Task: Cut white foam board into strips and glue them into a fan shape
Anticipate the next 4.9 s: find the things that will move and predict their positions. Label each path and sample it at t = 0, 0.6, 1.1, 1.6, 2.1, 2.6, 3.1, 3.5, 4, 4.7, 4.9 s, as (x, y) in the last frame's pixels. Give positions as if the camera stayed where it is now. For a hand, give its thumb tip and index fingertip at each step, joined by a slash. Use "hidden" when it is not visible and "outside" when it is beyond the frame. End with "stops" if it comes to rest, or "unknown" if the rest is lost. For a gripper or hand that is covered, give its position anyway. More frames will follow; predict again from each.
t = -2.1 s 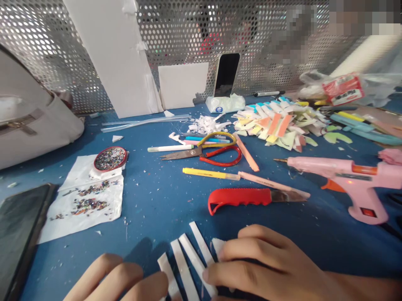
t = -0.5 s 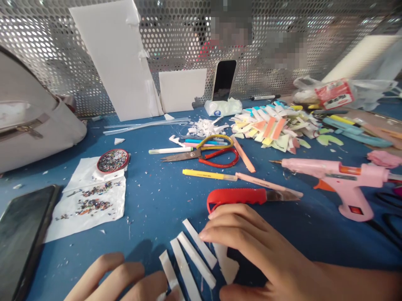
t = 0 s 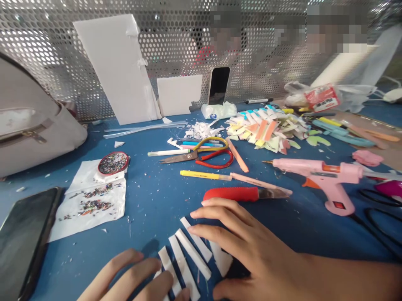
white foam strip: hidden (174, 286) (175, 290) (171, 290) (166, 270) stops
white foam strip: (197, 239) (197, 239) (203, 246) (201, 259) (202, 254) (203, 256) (202, 254) (204, 257) stops
right hand: outside/(190, 231) (205, 299)/(182, 218) (205, 283)/(187, 229) outside/(187, 236) (198, 287)/(191, 229) (202, 300)/(192, 232) (201, 298)/(193, 228) outside/(187, 229) (200, 288)/(181, 229) (225, 234)/(207, 217) (224, 237)/(212, 217)

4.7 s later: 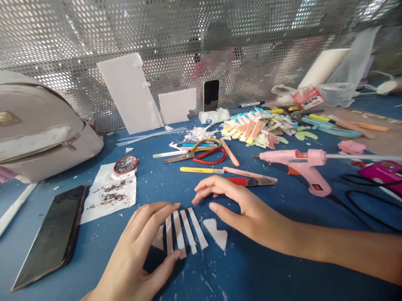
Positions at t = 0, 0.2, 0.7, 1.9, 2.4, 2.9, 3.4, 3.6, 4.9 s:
left hand: (173, 238)/(178, 208) (171, 233)/(180, 210) (173, 237)/(185, 219) (166, 239)/(182, 223) (182, 267)/(168, 204) (178, 253)/(166, 201) (179, 247)/(171, 199) (176, 242)/(172, 199) outside
right hand: (212, 206)/(198, 194) (210, 207)/(202, 194) (207, 223)/(207, 207) (207, 191)/(212, 181) (218, 259)/(210, 255) (199, 253)/(183, 209) (201, 260)/(185, 208) (200, 257)/(185, 209) (202, 243)/(188, 214)

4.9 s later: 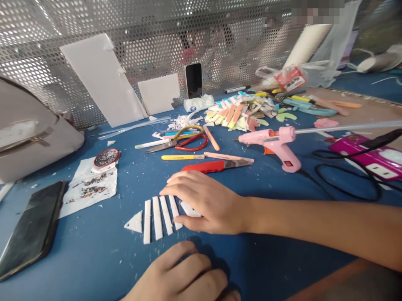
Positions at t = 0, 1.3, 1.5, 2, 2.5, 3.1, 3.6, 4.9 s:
left hand: (228, 286)/(231, 286) (141, 233)/(148, 234) (139, 230)/(147, 228) (139, 223)/(152, 199) (143, 224)/(156, 202) (142, 218)/(157, 195) (137, 216)/(144, 195) (193, 103)/(193, 91)
right hand: (173, 220)/(162, 196) (180, 184)/(173, 167) (183, 180)/(165, 177) (185, 175)/(167, 174) (185, 176)/(168, 176) (184, 174)/(168, 173) (187, 181)/(172, 181) (192, 170)/(196, 202)

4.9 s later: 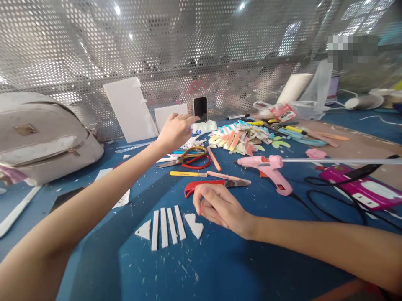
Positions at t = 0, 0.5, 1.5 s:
left hand: (199, 131)/(200, 122) (156, 210)/(164, 190) (158, 235)/(154, 196)
right hand: (198, 186)/(199, 212) (189, 216)/(182, 196) (184, 233)/(174, 200)

